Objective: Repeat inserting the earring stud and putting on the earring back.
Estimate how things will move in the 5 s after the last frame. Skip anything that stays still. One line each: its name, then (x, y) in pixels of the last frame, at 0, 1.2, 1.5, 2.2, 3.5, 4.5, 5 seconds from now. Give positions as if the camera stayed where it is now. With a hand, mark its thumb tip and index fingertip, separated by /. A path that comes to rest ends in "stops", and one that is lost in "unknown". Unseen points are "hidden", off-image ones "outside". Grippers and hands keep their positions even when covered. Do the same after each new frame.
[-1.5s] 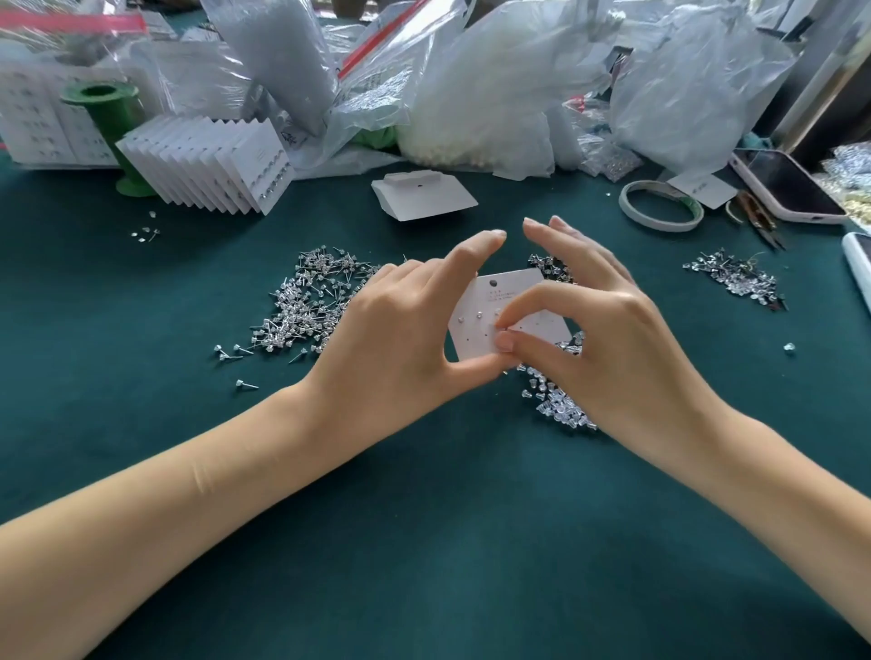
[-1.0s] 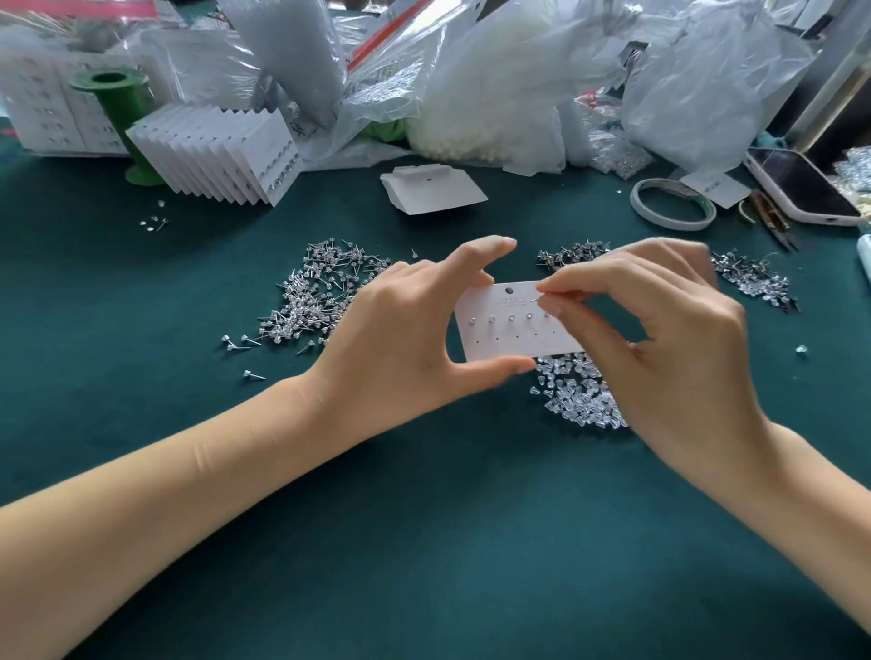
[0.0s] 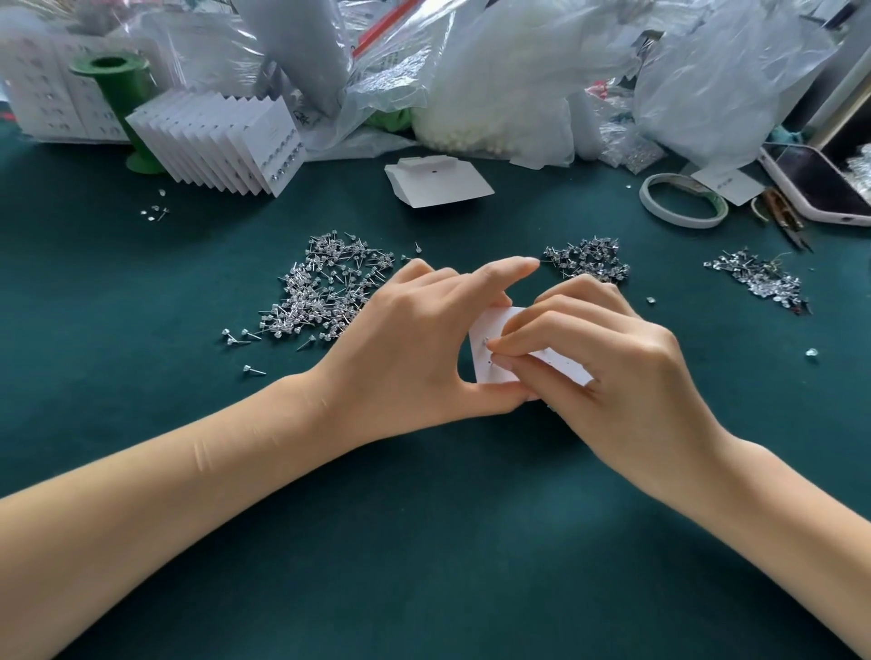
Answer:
white earring display card: (531, 347) (521, 341) (515, 343) (519, 340) (532, 347) (532, 342) (512, 303)
silver earring stud: (490, 357) (473, 350) (467, 351) (470, 346) (476, 353) (479, 352) (464, 326)
silver earring stud: hidden hidden hidden hidden (614, 280) (509, 347) (491, 321)
left hand: (538, 370)/(530, 265) (534, 375)/(518, 269) (528, 376)/(515, 274) (532, 376)/(515, 273) (541, 386)/(534, 282) (538, 390)/(535, 246) (532, 348)/(504, 220)
right hand: (505, 349)/(508, 353) (607, 282)/(613, 282) (575, 298)/(596, 294) (670, 272)/(664, 266) (612, 282)/(622, 281) (518, 352)/(520, 344) (533, 334)/(537, 360)

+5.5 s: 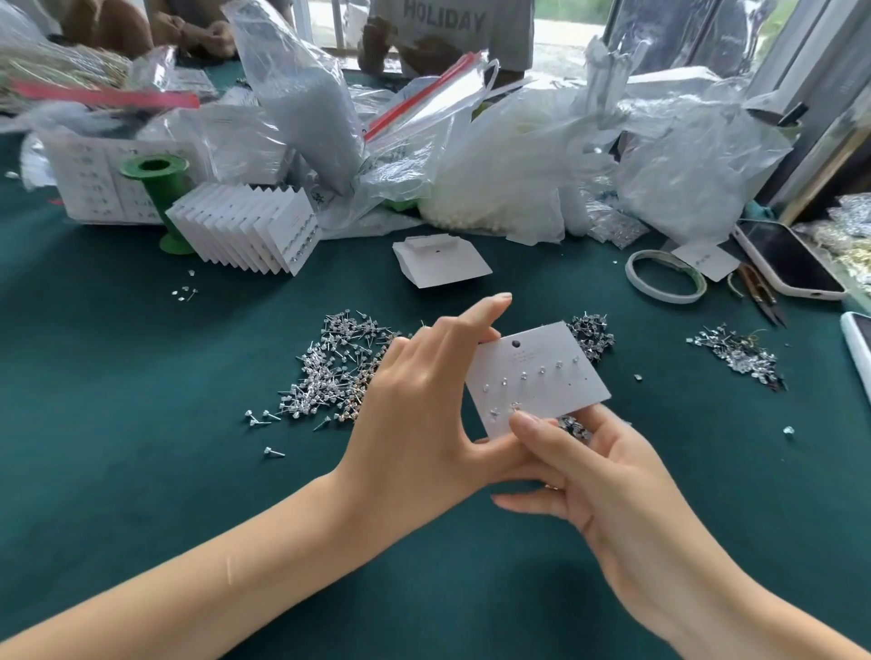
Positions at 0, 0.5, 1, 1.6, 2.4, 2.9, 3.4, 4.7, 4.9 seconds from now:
white earring display card: (535, 380) (544, 391) (559, 395) (574, 392) (622, 390) (583, 538) (554, 556) (533, 579) (531, 575)
left hand: (549, 418)/(505, 297) (527, 431)/(520, 322) (524, 437)/(527, 333) (537, 461)/(539, 344) (527, 447)/(535, 435) (513, 410)/(517, 405) (545, 447)/(548, 442) (534, 489)/(538, 483) (531, 490)/(541, 482)
right hand: (521, 432)/(502, 398) (486, 458)/(493, 417) (523, 449)/(511, 408) (535, 452)/(532, 405) (580, 410)/(594, 403) (578, 467)/(579, 474) (564, 473)/(557, 489) (542, 491)/(532, 509) (542, 495)/(534, 510)

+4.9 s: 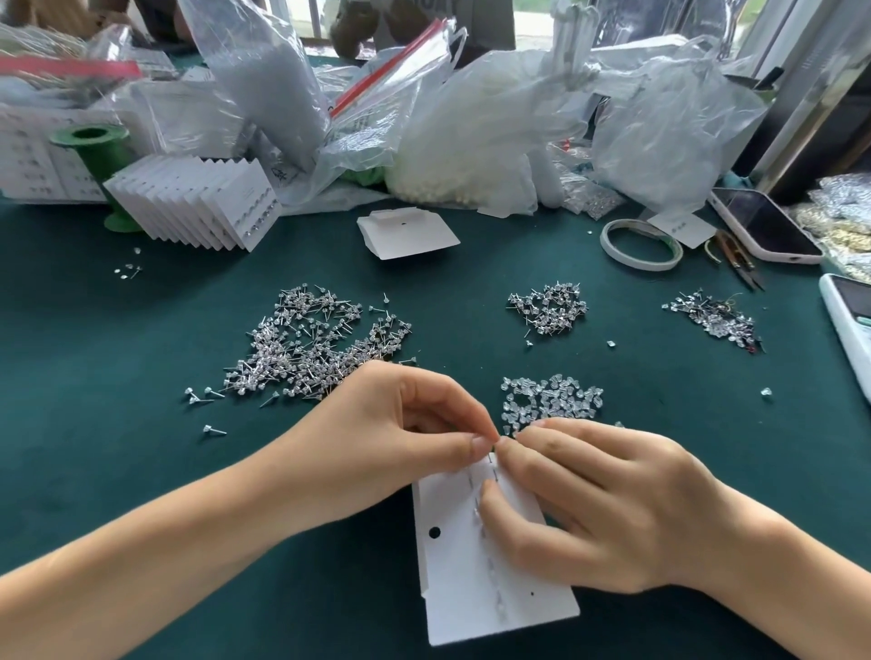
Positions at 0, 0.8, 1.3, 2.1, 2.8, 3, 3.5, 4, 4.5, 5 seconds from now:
white earring display card: (490, 547) (489, 549) (492, 544) (498, 561) (498, 536) (575, 353) (548, 367) (629, 318) (631, 319) (607, 339)
left hand: (491, 456)/(500, 447) (498, 459)/(508, 437) (505, 455)/(513, 423) (504, 466)/(507, 433) (500, 437)/(505, 409) (435, 370)/(476, 370) (495, 398)/(489, 430) (498, 441)/(497, 436) (489, 440)/(487, 445) (461, 368)/(456, 377)
right hand: (504, 462)/(492, 477) (505, 463)/(490, 475) (508, 455)/(495, 467) (509, 455)/(494, 475) (513, 441)/(500, 450) (513, 420)/(520, 418) (529, 414)/(523, 404) (597, 366)/(592, 350) (596, 369)/(590, 338) (553, 387)/(567, 390)

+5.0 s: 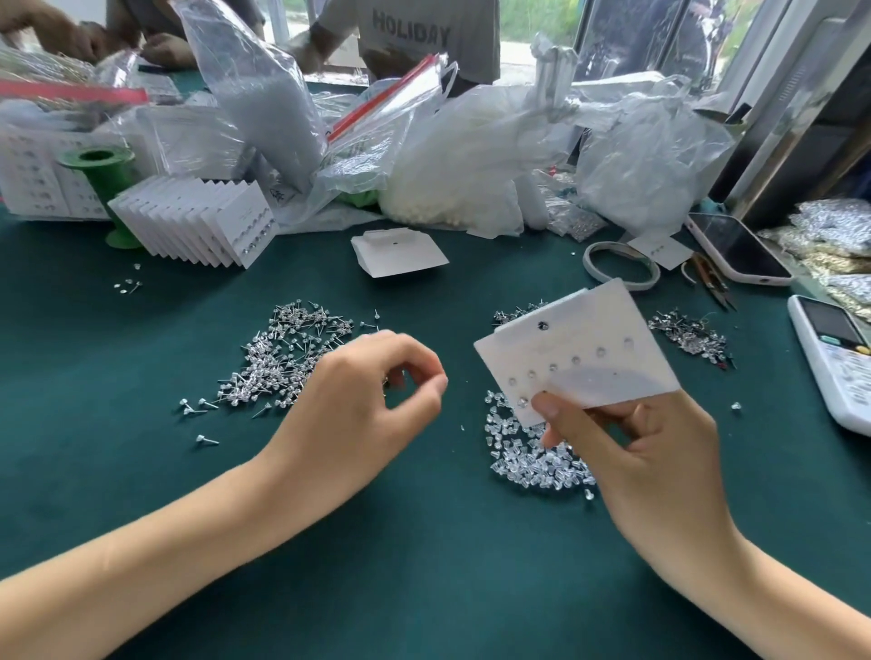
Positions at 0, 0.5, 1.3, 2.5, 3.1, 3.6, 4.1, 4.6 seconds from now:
white earring display card: (577, 354) (478, 522) (473, 521) (466, 524) (467, 521) (464, 525) (471, 509) (499, 372)
left hand: (445, 381)/(440, 390) (496, 434)/(491, 432) (491, 444)/(485, 451) (492, 462)/(492, 468) (490, 462)/(493, 460) (492, 463)/(493, 468) (493, 430)/(496, 443) (433, 359)/(456, 330)
right hand: (528, 398)/(541, 401) (508, 451)/(492, 464) (500, 452)/(493, 464) (495, 464)/(494, 475) (496, 457)/(494, 468) (498, 465)/(493, 479) (504, 444)/(500, 458) (547, 368)/(550, 383)

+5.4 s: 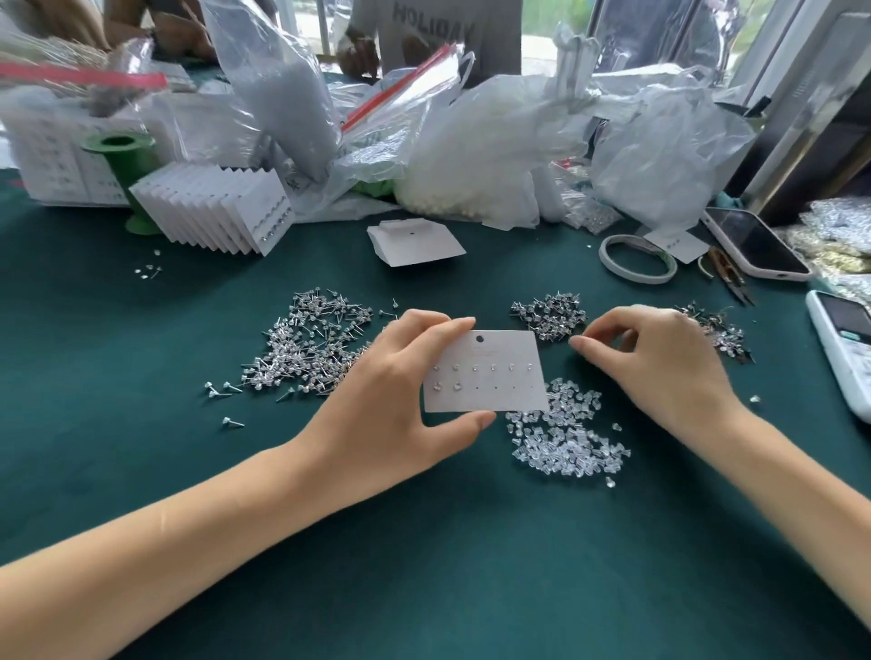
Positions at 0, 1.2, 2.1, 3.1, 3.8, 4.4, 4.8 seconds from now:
white earring display card: (485, 370) (492, 387) (496, 399) (490, 383) (491, 391) (489, 380) (478, 351)
silver earring stud: (437, 388) (446, 402) (452, 413) (442, 401) (444, 402) (442, 392) (429, 377)
silver earring stud: (457, 388) (466, 403) (473, 413) (464, 399) (465, 402) (462, 393) (451, 372)
silver earring stud: hidden (523, 375) (495, 398) (485, 399) (487, 404) (484, 393) (472, 367)
silver earring stud: hidden hidden hidden (572, 347) (520, 390) (504, 393) (492, 363)
left hand: (497, 418)/(477, 320) (504, 437)/(486, 338) (515, 450)/(494, 351) (503, 433)/(486, 340) (508, 439)/(497, 344) (503, 426)/(487, 336) (500, 396)/(470, 308)
right hand: (567, 338)/(580, 348) (525, 375)/(513, 372) (498, 409)/(504, 405) (581, 353)/(580, 341) (531, 407)/(523, 401) (531, 377)/(514, 351) (483, 437)/(494, 427)

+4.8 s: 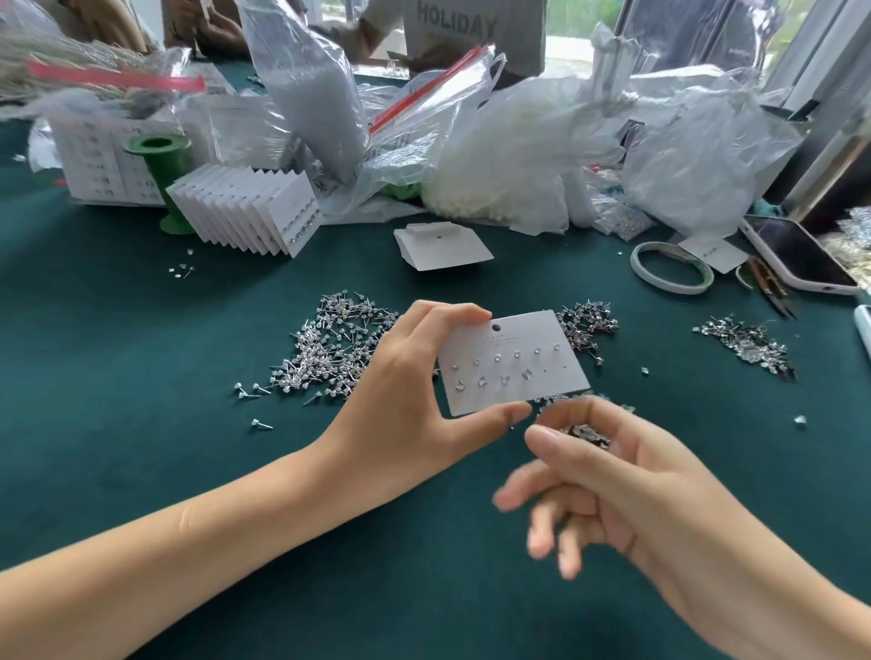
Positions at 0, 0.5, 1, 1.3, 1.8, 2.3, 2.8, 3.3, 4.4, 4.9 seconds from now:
white earring display card: (510, 362) (542, 392) (548, 395) (571, 372) (625, 348) (625, 399) (554, 497) (543, 524) (534, 505) (534, 511)
silver earring stud: (459, 386) (486, 427) (488, 431) (505, 402) (571, 360) (571, 405) hidden hidden hidden hidden
silver earring stud: (482, 382) (508, 423) (512, 425) (531, 400) (591, 362) (591, 409) hidden hidden hidden hidden
left hand: (533, 410)/(502, 317) (558, 449)/(523, 341) (556, 447)/(523, 337) (559, 443)/(518, 283) (524, 429)/(529, 424) (538, 436)/(537, 432) (511, 367)/(507, 368) (542, 454)/(561, 447) (537, 453)/(565, 437) (545, 450)/(571, 426)
right hand: (520, 454)/(527, 442) (521, 429)/(522, 394) (540, 443)/(539, 398) (562, 421)/(566, 374) (626, 359)/(666, 379) (627, 418)/(650, 416) (610, 465)/(597, 482) (570, 482)/(570, 497) (565, 471)/(573, 488) (565, 474)/(587, 504)

